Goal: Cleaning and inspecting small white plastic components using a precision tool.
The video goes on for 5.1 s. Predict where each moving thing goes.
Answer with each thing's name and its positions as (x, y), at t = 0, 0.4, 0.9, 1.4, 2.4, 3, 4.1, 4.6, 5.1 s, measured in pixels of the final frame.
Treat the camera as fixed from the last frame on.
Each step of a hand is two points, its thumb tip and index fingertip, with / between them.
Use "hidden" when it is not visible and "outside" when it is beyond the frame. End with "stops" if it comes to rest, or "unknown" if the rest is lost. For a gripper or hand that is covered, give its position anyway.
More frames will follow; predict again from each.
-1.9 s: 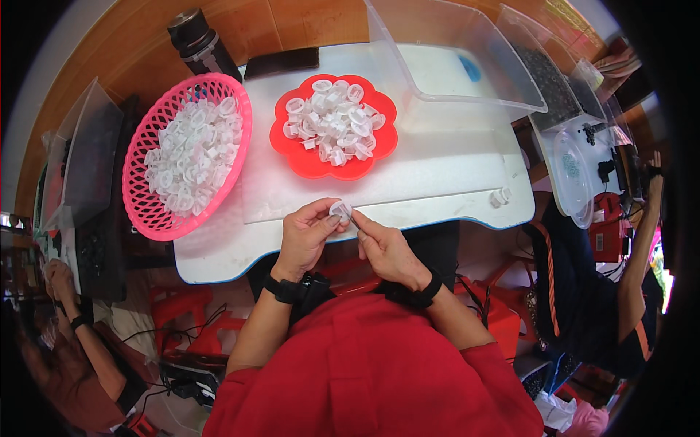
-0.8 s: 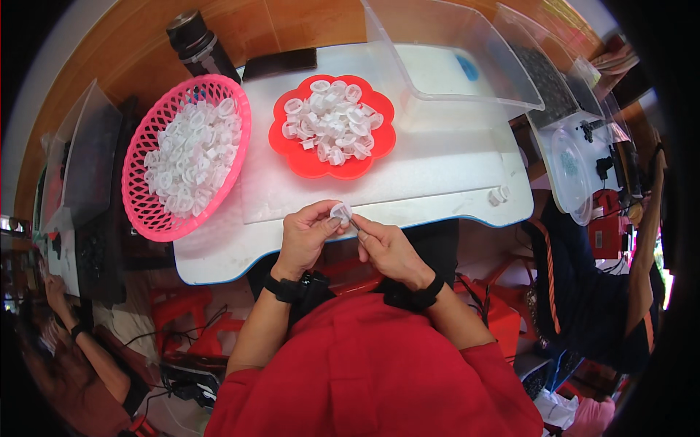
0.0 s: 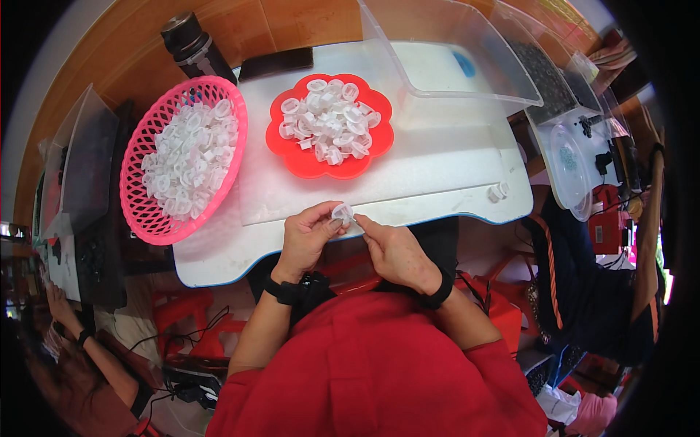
right hand: (370, 239)/(359, 216) (371, 240)/(362, 221) (364, 240)/(356, 223) (361, 239)/(354, 225) (372, 245)/(363, 218) (376, 242)/(363, 217) (382, 242)/(363, 215) (371, 241)/(369, 229) (369, 240)/(369, 228)

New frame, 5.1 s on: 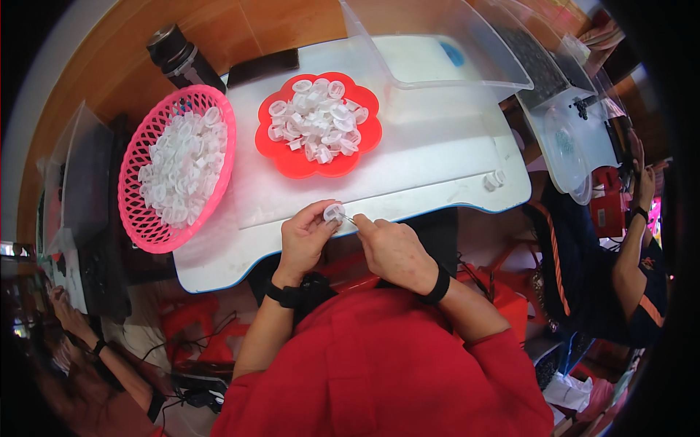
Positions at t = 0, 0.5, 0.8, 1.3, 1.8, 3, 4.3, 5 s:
small white plastic cap: hidden hidden hidden hidden hidden hidden (318, 189) (341, 215)
thin metal precision tool: (351, 221) (348, 220) (354, 223) (358, 217) (361, 212) (369, 196) (374, 199) (356, 203)
left hand: (336, 222)/(335, 202) (337, 224)/(336, 205) (338, 224)/(337, 202) (340, 228)/(341, 207) (338, 225)/(335, 202) (247, 171)/(226, 153) (312, 190)/(306, 169) (334, 224)/(332, 204)
right hand: (365, 237)/(363, 224) (359, 232)/(359, 226) (364, 237)/(361, 226) (366, 246)/(363, 231) (375, 231)/(372, 215) (380, 215)/(378, 198) (379, 215)/(381, 202) (348, 219)/(344, 225)

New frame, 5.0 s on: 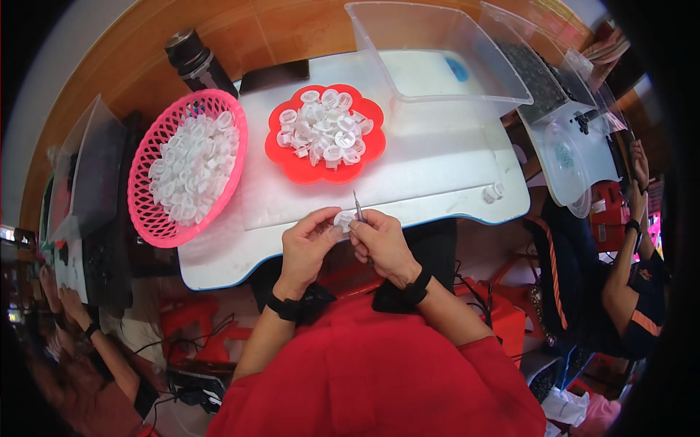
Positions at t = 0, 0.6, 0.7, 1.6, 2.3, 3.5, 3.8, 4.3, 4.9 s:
thin metal precision tool: (359, 210) (349, 230) stops
left hand: (338, 229)/(336, 209) (323, 220)/(326, 204) (325, 220)/(328, 205) unknown
right hand: (351, 224)/(347, 230) (356, 243)/(348, 224) (355, 243)/(345, 222) (358, 239)/(344, 219) (363, 243)/(350, 221) (358, 244)/(348, 223) (356, 243)/(347, 222) (352, 246)/(347, 224) (360, 251)/(351, 221)

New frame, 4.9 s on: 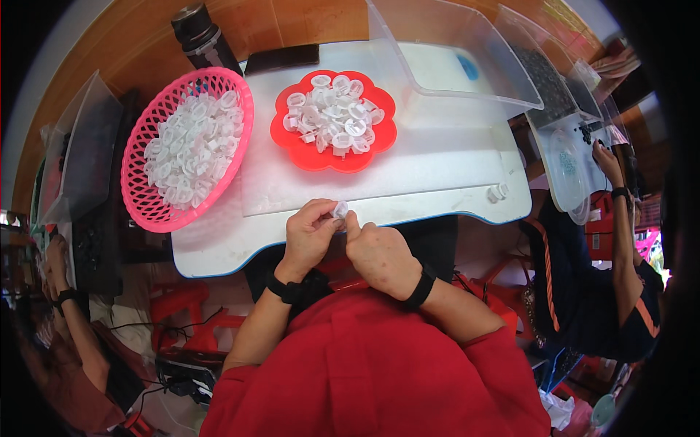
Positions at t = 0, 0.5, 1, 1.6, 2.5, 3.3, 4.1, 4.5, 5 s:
small white plastic cap: (341, 211) (342, 212) (343, 214) (343, 216) (342, 213) (344, 218) (344, 214) (341, 212) (302, 191)
thin metal precision tool: (351, 220) (352, 219) (352, 221) (351, 220) (351, 220) hidden (352, 220) (359, 216) (381, 202)
left hand: (338, 221)/(340, 205) (340, 222)/(342, 203) (342, 223)/(344, 203) (341, 223)/(343, 207) (339, 223)/(343, 201) (341, 223)/(344, 207) (341, 224)/(344, 206) (342, 221)/(341, 201) (308, 204)/(300, 180)
right hand: (362, 244)/(355, 212) (373, 242)/(360, 216) (374, 243)/(360, 215) (371, 243)/(361, 219) (374, 239)/(359, 215) (370, 241)/(361, 214) (370, 241)/(361, 218) (374, 234)/(369, 217) (391, 219)/(386, 207)

